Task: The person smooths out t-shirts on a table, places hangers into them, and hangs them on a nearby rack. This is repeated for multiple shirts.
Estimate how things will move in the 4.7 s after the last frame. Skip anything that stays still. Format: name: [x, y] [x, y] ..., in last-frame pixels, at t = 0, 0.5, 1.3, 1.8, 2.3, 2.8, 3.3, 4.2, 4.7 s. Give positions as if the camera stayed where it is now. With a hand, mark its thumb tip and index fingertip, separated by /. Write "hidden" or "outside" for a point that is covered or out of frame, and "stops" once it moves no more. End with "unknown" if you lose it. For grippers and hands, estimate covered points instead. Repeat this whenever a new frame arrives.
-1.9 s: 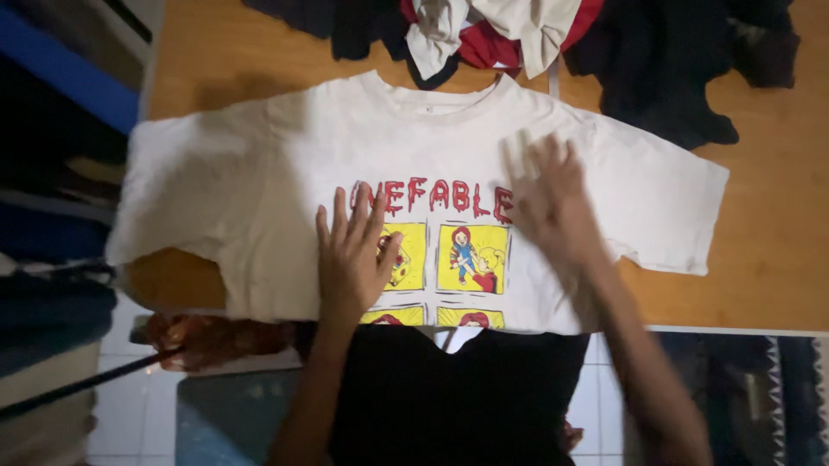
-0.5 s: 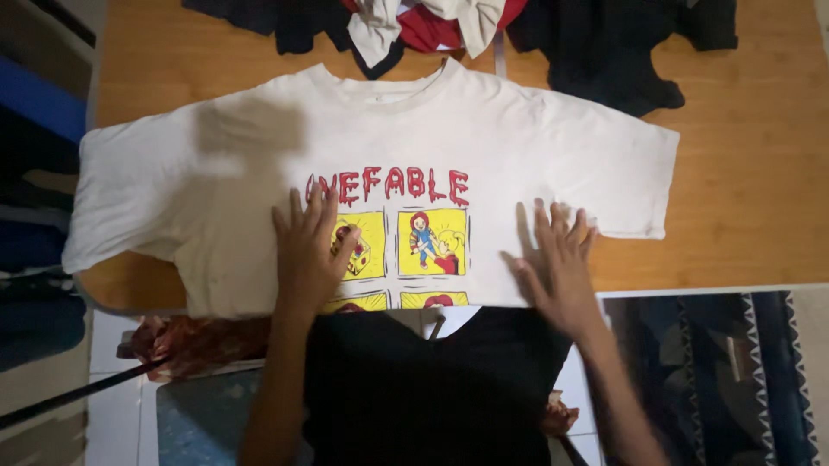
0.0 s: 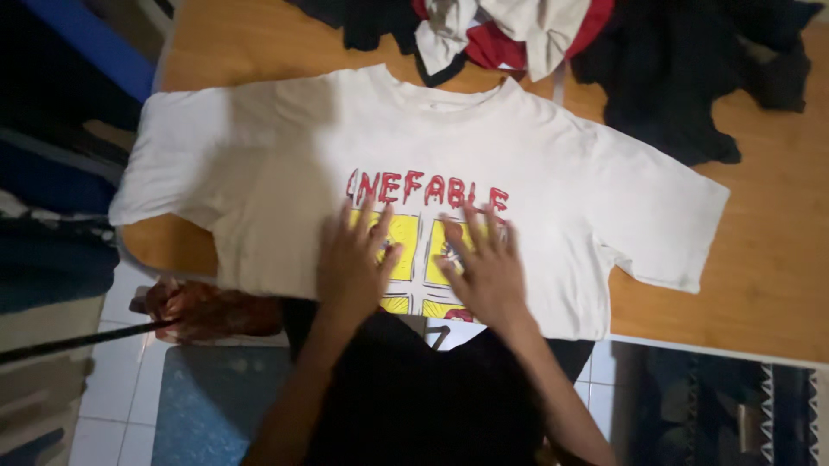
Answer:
left hand: [402, 247]/[387, 206] [296, 229]/[267, 194] [356, 103]/[337, 64] [358, 102]/[338, 62] [376, 111]/[362, 70] [385, 118]/[371, 74] [379, 117]/[361, 77] [370, 110]/[340, 62] [403, 140]/[398, 99]
right hand: [439, 259]/[443, 216] [515, 261]/[533, 216] [471, 136]/[487, 97] [435, 170]/[429, 130] [445, 156]/[450, 112] [477, 136]/[495, 95] [472, 146]/[483, 105] [485, 137]/[498, 101] [463, 156]/[455, 121]

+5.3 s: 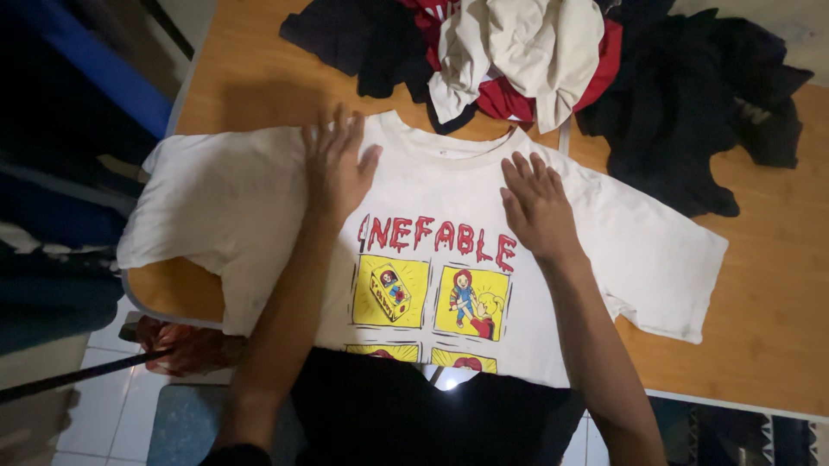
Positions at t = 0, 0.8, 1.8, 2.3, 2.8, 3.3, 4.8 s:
left hand: [379, 149]/[358, 114] [274, 191]/[244, 150] [277, 254]/[243, 215] [460, 281]/[448, 234] [347, 263]/[322, 222] [347, 259]/[320, 222] [350, 269]/[320, 223]
right hand: [506, 194]/[508, 162] [505, 194]/[504, 163] [505, 189]/[513, 155] [512, 188]/[522, 155] [511, 193]/[519, 161] [537, 217]/[553, 176] [554, 294]/[576, 263]

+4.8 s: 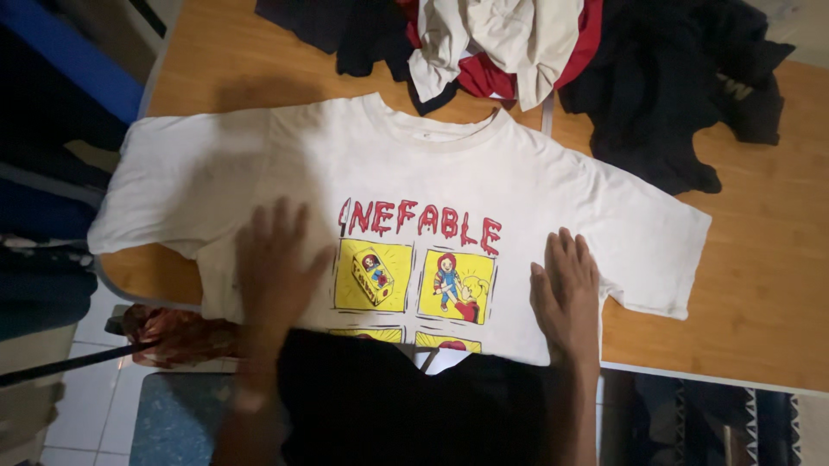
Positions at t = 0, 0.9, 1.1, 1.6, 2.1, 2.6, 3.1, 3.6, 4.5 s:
left hand: [330, 246]/[300, 201] [316, 243]/[287, 201] [329, 256]/[307, 219] [392, 283]/[385, 244] [350, 263]/[329, 226] [346, 261]/[324, 223] [413, 267]/[389, 221] [402, 260]/[380, 212] [373, 154]/[356, 111]
right hand: [535, 268]/[556, 237] [516, 302]/[538, 259] [520, 313]/[539, 269] [472, 311]/[486, 264] [492, 300]/[507, 256] [503, 296]/[526, 252] [522, 284]/[551, 248] [521, 283]/[551, 246] [514, 284]/[544, 248]

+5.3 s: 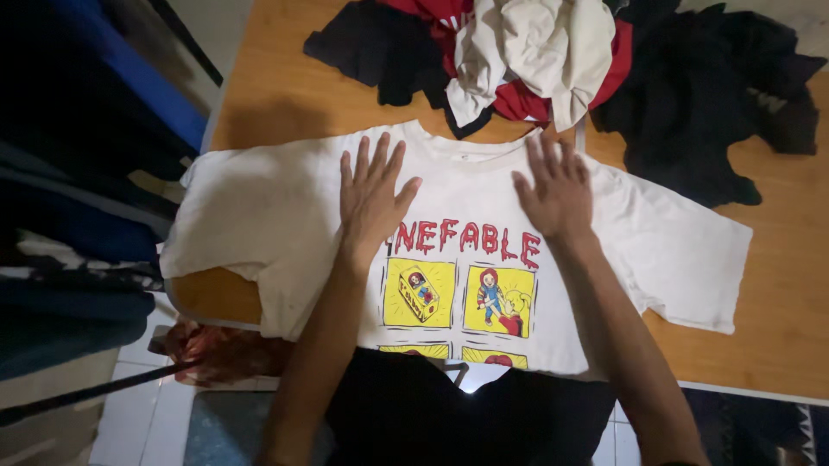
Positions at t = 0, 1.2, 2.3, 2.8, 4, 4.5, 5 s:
left hand: [418, 182]/[399, 143] [424, 183]/[409, 145] [473, 231]/[464, 202] [440, 178]/[433, 141] [465, 281]/[459, 234] [360, 252]/[334, 213] [432, 178]/[415, 138]
right hand: [516, 174]/[533, 136] [519, 179]/[532, 143] [512, 182]/[520, 145] [514, 182]/[522, 147] [498, 191]/[513, 148] stops

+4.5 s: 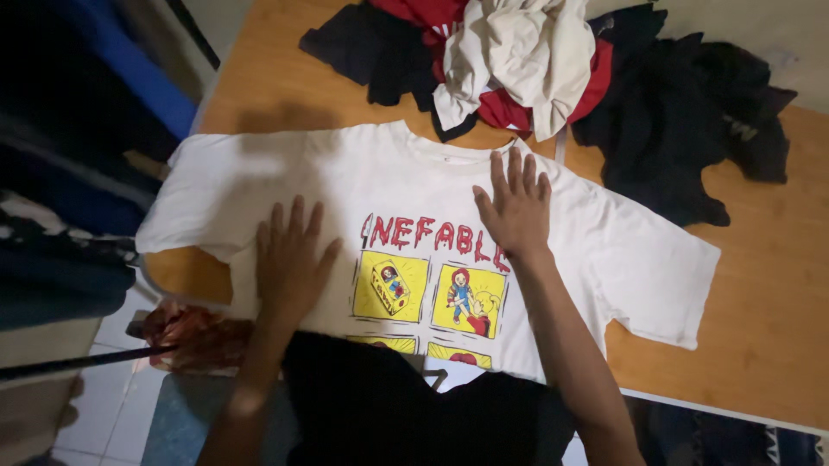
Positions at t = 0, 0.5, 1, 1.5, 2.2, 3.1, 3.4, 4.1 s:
left hand: [338, 243]/[315, 203] [415, 177]/[401, 137] [411, 172]/[398, 133] [410, 171]/[395, 132] [450, 260]/[437, 214] [389, 271]/[368, 225] [333, 260]/[310, 217] [396, 256]/[378, 213]
right hand: [478, 191]/[498, 152] [480, 190]/[499, 150] [477, 188]/[494, 149] [466, 262]/[477, 220] [492, 269]/[508, 231] [456, 298]/[471, 253] [469, 297]/[485, 253] [467, 291]/[485, 249]

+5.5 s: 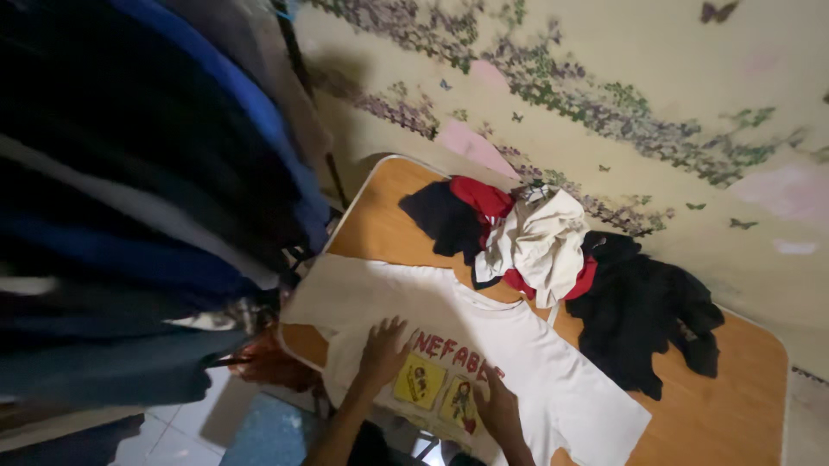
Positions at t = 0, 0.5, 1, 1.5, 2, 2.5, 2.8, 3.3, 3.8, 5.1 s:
white INEFABLE graphic t-shirt: [453, 360] [453, 360] [453, 360] [453, 360] [453, 360] [453, 360] [453, 360] [453, 360] [453, 360] [448, 452]
thin wire hanger: hidden hidden outside outside [411, 265] [433, 446] outside [522, 405] [548, 381] [520, 371]
left hand: [410, 344]/[404, 321] [347, 324]/[349, 309] [322, 310]/[328, 293] [334, 312]/[336, 298] [373, 320]/[383, 299] [408, 370]/[435, 380] [452, 400]/[474, 440] [445, 389]/[457, 392] [436, 341]/[441, 334] [434, 355]/[432, 348]
right hand: [473, 384]/[483, 358] [321, 135]/[328, 98] [248, 26]/[262, 31] [259, 44]/[275, 54] [487, 310]/[487, 313] outside outside [548, 434]/[528, 427] [574, 406]/[575, 397] [551, 392]/[547, 393]

